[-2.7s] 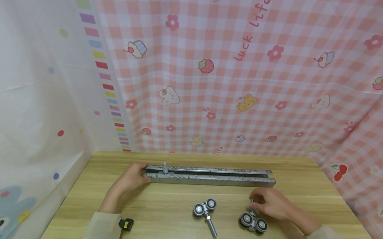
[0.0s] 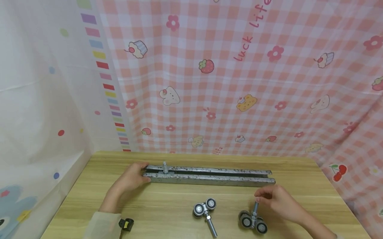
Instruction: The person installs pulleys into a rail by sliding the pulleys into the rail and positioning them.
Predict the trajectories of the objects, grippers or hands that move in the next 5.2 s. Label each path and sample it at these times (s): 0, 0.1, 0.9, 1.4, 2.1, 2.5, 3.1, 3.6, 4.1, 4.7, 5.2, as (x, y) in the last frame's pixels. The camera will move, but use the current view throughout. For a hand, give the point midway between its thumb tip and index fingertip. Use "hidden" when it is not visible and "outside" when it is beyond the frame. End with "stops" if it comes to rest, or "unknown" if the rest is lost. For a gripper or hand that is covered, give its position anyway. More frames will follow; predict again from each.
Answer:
four-wheel metal pulley with bolt: (253, 220) (253, 220) (253, 216) (253, 216) (259, 216) (264, 214) (273, 211) (280, 206) (283, 198) (288, 192) (289, 187)
right hand: (251, 195) (251, 196) (252, 205) (253, 206) (258, 204) (264, 202) (270, 198) (280, 194) (282, 184) (290, 181) (290, 175)

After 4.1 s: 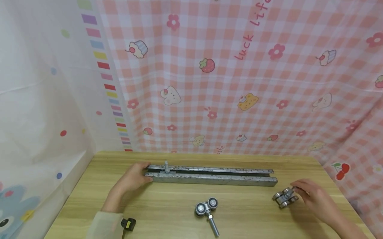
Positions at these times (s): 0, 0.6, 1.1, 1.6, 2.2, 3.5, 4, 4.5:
four-wheel metal pulley with bolt: (285, 197) (290, 191) (291, 186) (289, 182) (286, 179) (282, 178) (281, 178) (279, 177)
right hand: (284, 183) (292, 180) (292, 174) (289, 168) (286, 166) (282, 165) (280, 166) (277, 166)

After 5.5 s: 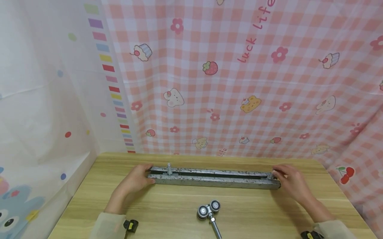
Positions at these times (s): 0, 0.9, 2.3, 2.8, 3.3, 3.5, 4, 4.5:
four-wheel metal pulley with bolt: (269, 178) (259, 177) (242, 176) (239, 175) (233, 176) (231, 175) (228, 175) (226, 175)
right hand: (267, 168) (258, 168) (241, 167) (237, 166) (232, 167) (230, 166) (226, 166) (224, 166)

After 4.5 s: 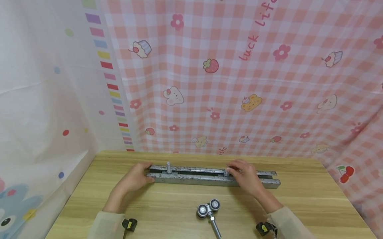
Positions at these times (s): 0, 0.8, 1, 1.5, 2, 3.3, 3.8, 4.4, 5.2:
four-wheel metal pulley with bolt: (226, 174) (220, 173) (218, 173) (218, 173) (216, 173) (207, 173) stops
right hand: (223, 165) (217, 165) (216, 165) (215, 164) (214, 165) (204, 166) (206, 165) (216, 170) (223, 201)

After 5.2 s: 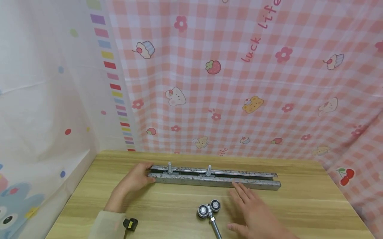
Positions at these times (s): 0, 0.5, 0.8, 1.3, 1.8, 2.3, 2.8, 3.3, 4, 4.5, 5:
four-wheel metal pulley with bolt: (210, 212) (210, 212) (210, 212) (210, 212) (210, 212) (209, 210) (207, 205) (205, 204) (202, 202) (203, 202) (211, 202)
right hand: (224, 201) (218, 217) (215, 225) (219, 235) (218, 235) (222, 230) (218, 215) (210, 206) (207, 196) (205, 191) (210, 190)

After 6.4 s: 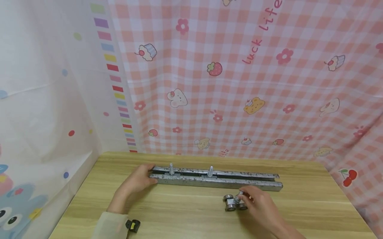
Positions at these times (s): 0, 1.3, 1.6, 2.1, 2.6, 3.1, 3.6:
four-wheel metal pulley with bolt: (235, 202) (259, 201) (265, 200) (273, 200) (280, 200) (286, 199) (292, 197)
right hand: (235, 191) (259, 189) (266, 189) (275, 189) (281, 188) (288, 187) (295, 185)

